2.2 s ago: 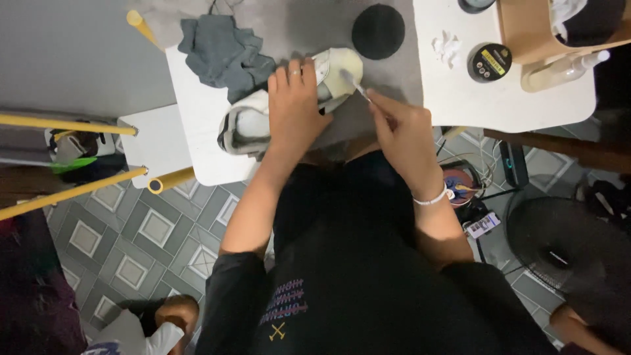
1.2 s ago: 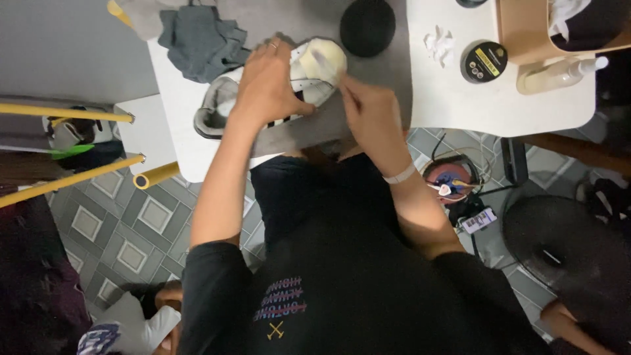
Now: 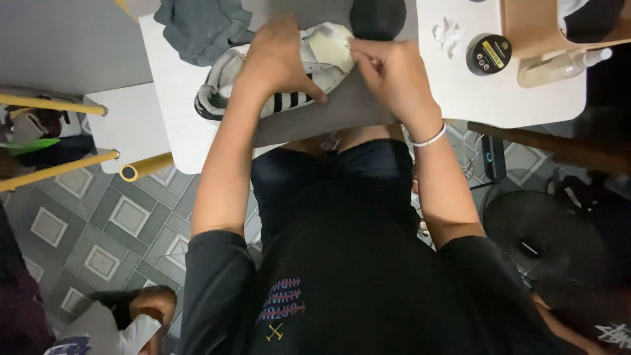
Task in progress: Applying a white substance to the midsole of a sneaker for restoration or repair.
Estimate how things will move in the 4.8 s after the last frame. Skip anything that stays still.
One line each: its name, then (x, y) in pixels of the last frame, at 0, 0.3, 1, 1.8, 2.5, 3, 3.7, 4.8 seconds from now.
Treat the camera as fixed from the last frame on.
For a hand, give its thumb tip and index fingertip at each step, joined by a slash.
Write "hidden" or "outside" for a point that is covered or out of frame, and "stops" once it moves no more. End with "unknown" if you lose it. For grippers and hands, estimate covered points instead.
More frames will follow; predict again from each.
white sneaker with black stripes: (274, 73) (277, 73) (274, 76) (275, 88) (276, 99) (273, 87) (279, 77) (279, 78)
clear toothbrush: (353, 49) (354, 51) (376, 72) (384, 96) (380, 122) (368, 125) (373, 112) (364, 115)
left hand: (324, 103)/(296, 31) (325, 98)/(295, 31) (324, 96)/(298, 34) (311, 119)/(306, 45) (300, 104)/(323, 62) (301, 137)/(312, 63) (296, 127)/(300, 74) (299, 131)/(302, 76)
right hand: (354, 53)/(354, 67) (361, 59)/(354, 49) (378, 81)/(372, 66) (391, 105)/(386, 91) (388, 134)/(386, 120) (372, 135)/(372, 120) (375, 125)/(378, 110) (366, 130)/(370, 115)

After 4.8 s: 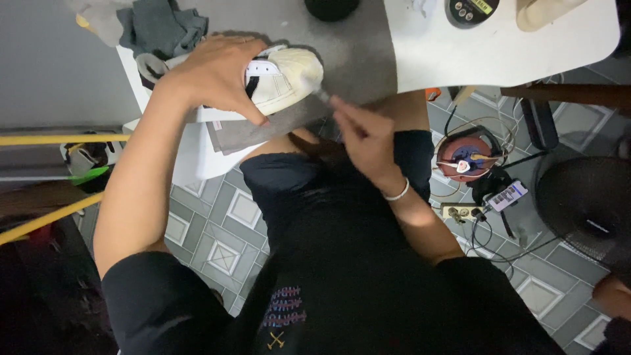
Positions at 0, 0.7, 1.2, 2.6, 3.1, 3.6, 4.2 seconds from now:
white sneaker with black stripes: (232, 79) (233, 79) (233, 82) (238, 95) stops
clear toothbrush: (330, 101) (340, 97) (343, 92) (325, 89) (316, 88) (327, 91) (334, 77)
left hand: (262, 129)/(260, 72) (266, 129)/(267, 64) (266, 131)/(269, 60) (283, 132)/(266, 71) (282, 136)/(267, 72) (288, 134)/(268, 70) (290, 130)/(268, 70)
right hand: (337, 117)/(336, 100) (345, 114)/(343, 97) (348, 110)/(350, 93) (337, 101)/(325, 88) (323, 96)/(314, 85) (340, 98)/(326, 86) (344, 81)/(335, 71)

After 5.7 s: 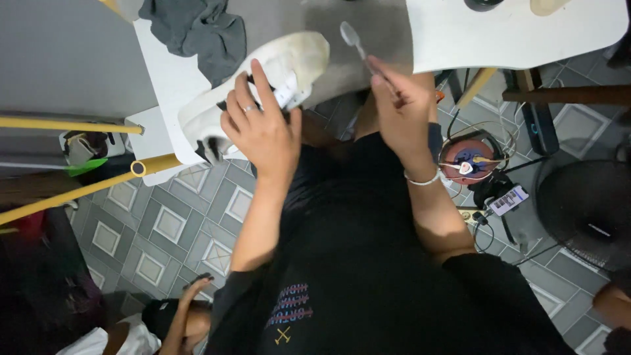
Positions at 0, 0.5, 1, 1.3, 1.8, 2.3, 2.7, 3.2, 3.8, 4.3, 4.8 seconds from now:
clear toothbrush: (368, 61) (344, 77) (346, 76) (344, 75) (338, 81) (336, 80) (330, 66) (338, 70) (352, 66) stops
left hand: (293, 109)/(254, 66) (275, 98)/(250, 67) (278, 103)/(252, 69) (275, 106)/(253, 70) (269, 103)/(253, 71) (264, 105)/(254, 72) (264, 105)/(254, 73) (261, 114)/(253, 75) (267, 107)/(254, 75) (272, 102)/(252, 73) (275, 93)/(253, 73)
right hand: (375, 80)/(373, 58) (349, 97)/(348, 75) (351, 96)/(350, 74) (351, 98)/(350, 76) (345, 96)/(341, 75) (345, 91)/(337, 71) (339, 82)/(333, 63) (348, 84)/(342, 64) (359, 77)/(355, 61) (361, 80)/(357, 66) (353, 74)/(348, 59)

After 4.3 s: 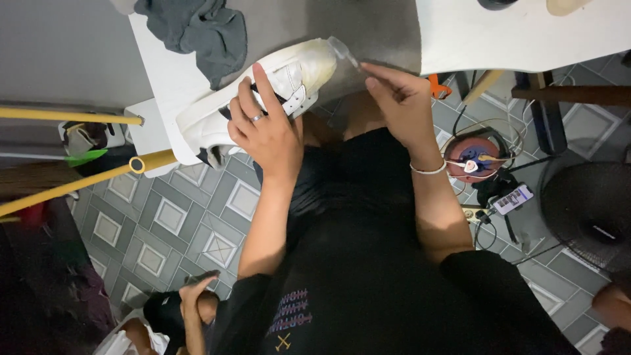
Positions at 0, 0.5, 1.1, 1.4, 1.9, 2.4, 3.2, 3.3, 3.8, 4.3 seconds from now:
white sneaker with black stripes: (256, 102) (257, 102) (257, 101) (256, 103) (256, 104) (255, 102) (252, 103) (252, 101) (242, 89) (247, 80)
clear toothbrush: (360, 68) (357, 68) (345, 57) (348, 53) (356, 47) (365, 50) (350, 50) (345, 62) (359, 42) (349, 45)
left hand: (275, 100)/(255, 70) (278, 92)/(256, 71) (282, 101)/(257, 70) (265, 104)/(257, 70) (264, 108)/(256, 71) (280, 92)/(255, 69) (281, 86)/(253, 67) (277, 90)/(253, 67) (258, 67)/(241, 43) (271, 63)/(243, 33)
right hand: (368, 80)/(365, 65) (361, 75)/(356, 59) (350, 62)/(342, 51) (358, 57)/(348, 48) (367, 53)/(358, 43) (372, 57)/(365, 48) (361, 55)/(352, 45) (353, 68)/(343, 61) (362, 55)/(357, 37) (357, 52)/(349, 39)

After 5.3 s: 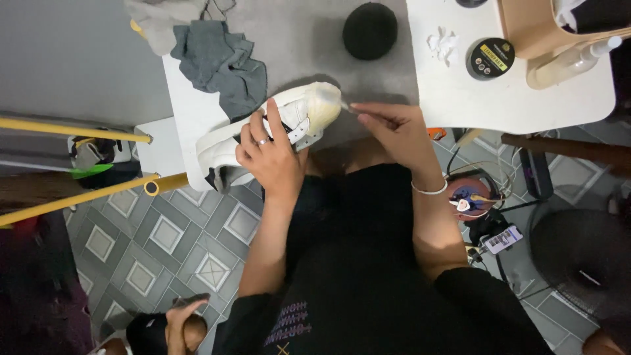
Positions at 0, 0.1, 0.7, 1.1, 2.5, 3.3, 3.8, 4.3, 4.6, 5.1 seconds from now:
clear toothbrush: (353, 110) (352, 111) (353, 112) (360, 103) (342, 122) (349, 101) (346, 95) (358, 100) (360, 102) (360, 109)
left hand: (296, 122)/(271, 103) (291, 125)/(269, 104) (272, 129)/(268, 107) (268, 131)/(267, 106) (287, 116)/(266, 95) (275, 119)/(266, 99) (270, 124)/(265, 104) (266, 118)/(266, 100) (268, 116)/(265, 103) (271, 122)/(265, 104)
right hand: (361, 117)/(353, 104) (360, 119)/(352, 107) (362, 121)/(353, 108) (366, 115)/(360, 102) (350, 131)/(345, 120) (353, 113)/(349, 101) (353, 96)/(346, 82) (361, 108)/(356, 96) (365, 110)/(361, 98) (365, 119)/(361, 107)

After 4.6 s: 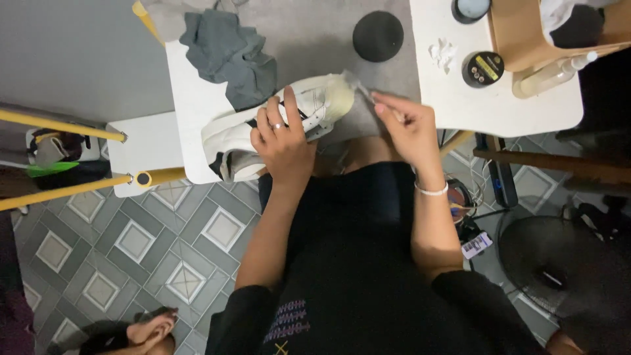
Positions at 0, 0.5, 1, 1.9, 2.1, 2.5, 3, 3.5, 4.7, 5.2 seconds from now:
white sneaker with black stripes: (277, 126) (277, 128) (280, 125) (276, 123) (276, 123) (278, 119) (278, 118) (277, 116) (273, 106) (272, 106)
clear toothbrush: (373, 99) (371, 105) (370, 109) (367, 95) (371, 92) (367, 106) (369, 100) (368, 101) (360, 82) (350, 78)
left hand: (288, 104)/(288, 90) (291, 110)/(288, 91) (293, 112)/(290, 87) (294, 112)/(287, 87) (294, 110)/(287, 85) (296, 104)/(288, 80) (309, 97)/(287, 79) (311, 109)/(286, 77) (314, 117)/(281, 67) (314, 118)/(283, 66)
right hand: (376, 107)/(374, 95) (375, 116)/(373, 104) (371, 119)/(370, 106) (366, 101)/(365, 89) (373, 100)/(370, 87) (367, 118)/(366, 103) (368, 113)/(369, 100) (372, 110)/(370, 98) (363, 88)/(351, 80) (357, 84)/(346, 75)

